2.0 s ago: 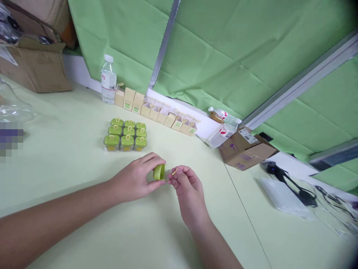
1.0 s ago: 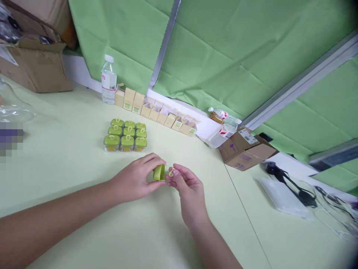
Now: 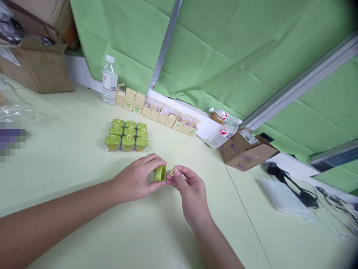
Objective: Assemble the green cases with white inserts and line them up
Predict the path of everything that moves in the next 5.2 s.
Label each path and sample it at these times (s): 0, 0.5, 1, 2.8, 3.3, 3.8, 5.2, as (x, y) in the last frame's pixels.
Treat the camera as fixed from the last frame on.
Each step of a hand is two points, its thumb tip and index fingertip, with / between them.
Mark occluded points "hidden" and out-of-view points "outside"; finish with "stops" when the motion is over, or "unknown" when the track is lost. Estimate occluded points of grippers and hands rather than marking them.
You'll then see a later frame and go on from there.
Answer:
green case lid: (160, 173) (160, 174) (161, 175) (149, 185) (146, 182) (149, 177) (156, 177)
small yellow loop: (174, 173) (171, 172) (168, 173) (163, 183) (160, 180) (163, 176) (165, 180)
left hand: (161, 180)/(167, 169) (162, 180)/(168, 169) (162, 182)/(168, 170) (156, 180)/(158, 183) (156, 181)/(159, 183) (157, 175)/(160, 179) (162, 178)/(164, 172)
right hand: (176, 170)/(174, 168) (173, 172)/(176, 170) (169, 174)/(169, 175) unknown

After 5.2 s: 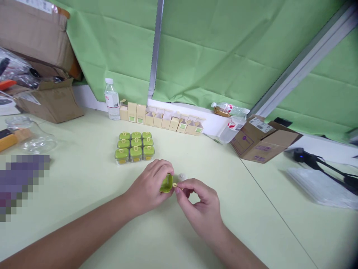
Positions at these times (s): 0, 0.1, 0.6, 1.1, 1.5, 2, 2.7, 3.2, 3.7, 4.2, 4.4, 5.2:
green case lid: (167, 184) (168, 184) (171, 194) (174, 183) (175, 184) (179, 186) (176, 180) (177, 183) (178, 187) (178, 191) (179, 191) (182, 192)
left hand: (173, 183)/(173, 178) (175, 185)/(174, 179) (175, 190)/(178, 186) (172, 185)/(177, 176) (171, 183)/(179, 174) (173, 185)/(182, 177) (171, 181)/(180, 171) (169, 183)/(180, 173) (170, 186)/(182, 177) (171, 188)/(183, 179) (171, 190)/(184, 180) (168, 189)/(169, 194)
right hand: (179, 190)/(176, 191) (179, 190)/(175, 189) (176, 194)/(171, 192) (181, 186)/(176, 184) (183, 186)/(177, 188) (182, 188)/(177, 194) (183, 186)/(180, 176) (179, 181)/(175, 178) (178, 181)/(176, 184) (175, 185)/(175, 187) (175, 186)/(176, 191) (179, 188)/(180, 193)

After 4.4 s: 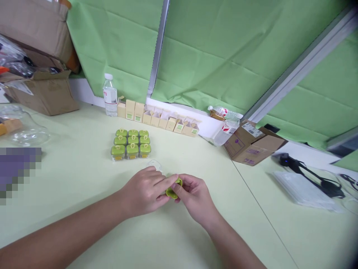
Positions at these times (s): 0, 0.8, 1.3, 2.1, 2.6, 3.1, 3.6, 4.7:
left hand: (166, 187)/(179, 178) (163, 186)/(164, 191) (162, 185)/(164, 190) (169, 178)/(173, 180) (168, 178)/(168, 180) (167, 179)/(170, 179) (166, 181)/(169, 182) (171, 187)/(166, 185)
right hand: (170, 183)/(171, 188) (174, 185)/(174, 190) (172, 186)/(175, 190) (175, 181)/(175, 184) (174, 184)/(174, 180) (175, 181)/(176, 181) (173, 184)/(175, 186) (172, 188)/(175, 189)

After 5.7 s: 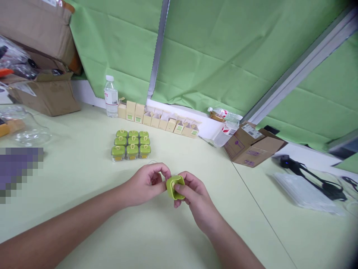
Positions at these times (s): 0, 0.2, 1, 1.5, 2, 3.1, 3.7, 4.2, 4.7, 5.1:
green case lid: (176, 188) (177, 186) (173, 188) (170, 193) (170, 191) (158, 170) (160, 177) stops
small yellow loop: (173, 185) (175, 182) (167, 177) (167, 182) (167, 180) (156, 168) hidden hidden hidden hidden
white insert: hidden hidden hidden hidden hidden (176, 178) (173, 178) (170, 178) (169, 179) (168, 180)
left hand: (170, 183)/(168, 182) (171, 183)/(168, 182) (167, 180)/(167, 176) (168, 182)/(166, 179) (168, 182)/(167, 178) (161, 173)/(165, 162) (158, 180)/(169, 169) (159, 181)/(169, 172) (166, 182)/(166, 175) (167, 183)/(166, 175)
right hand: (174, 184)/(177, 186) (175, 183)/(178, 186) (172, 183)/(176, 185) (171, 189)/(170, 187) (171, 187)/(173, 187) (177, 182)/(176, 170) (173, 180)/(175, 172) (170, 184)/(174, 173) (169, 186)/(171, 174) (169, 187)/(170, 173)

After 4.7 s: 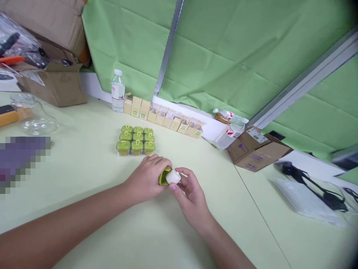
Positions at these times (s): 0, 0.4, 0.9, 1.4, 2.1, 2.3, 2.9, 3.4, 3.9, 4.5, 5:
green case lid: (164, 176) (164, 177) (164, 180) (165, 182) (163, 184) (164, 185) (165, 185) (163, 180) (166, 182) stops
white insert: (173, 177) (172, 178) (171, 180) (172, 183) (171, 183) (171, 185) (171, 184) (170, 180) stops
left hand: (169, 179)/(170, 173) (171, 181)/(170, 173) (169, 183)/(171, 175) (170, 187)/(173, 177) (171, 189)/(174, 179) (170, 188)/(174, 180) (172, 188)/(175, 180) (176, 188)/(179, 175) (178, 192)/(180, 177) (174, 188)/(178, 177) (177, 189)/(179, 173)
right hand: (173, 184)/(175, 172) (173, 185)/(174, 171) (171, 188)/(171, 171) (171, 191)/(173, 178) (171, 192)/(172, 181) (170, 191)/(170, 181) (168, 193)/(177, 175) (175, 182)/(178, 172) (177, 180)/(170, 178) (174, 182)/(170, 179) (180, 176)/(175, 181)

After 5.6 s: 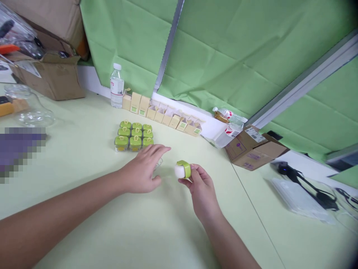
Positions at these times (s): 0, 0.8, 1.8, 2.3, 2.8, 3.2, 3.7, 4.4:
green case lid: (185, 169) (168, 177) (215, 166) (219, 166) stops
small yellow loop: hidden (174, 175) (207, 167) (220, 164) stops
clear case base: (159, 162) (162, 182) (212, 169) (216, 169) stops
green case lid with white insert: (148, 141) (148, 141) (148, 141) (149, 144) (172, 176) (170, 180) (183, 170) (176, 175)
clear case base: (147, 148) (147, 148) (147, 148) (148, 149) (156, 165) (163, 182) (160, 160) (159, 155)
left hand: (159, 177)/(173, 151) (165, 191)/(176, 168) (166, 192)/(172, 173) (154, 153)/(155, 142) (167, 181)/(177, 179) (168, 191)/(176, 173) (158, 167)/(165, 152) (165, 178)/(182, 172)
right hand: (191, 165)/(186, 170) (177, 177)/(172, 174) (221, 163)/(218, 161) (179, 176)/(173, 171) (174, 179)/(171, 167) (174, 176)/(173, 178) (191, 162)/(187, 165) (173, 174)/(173, 166)

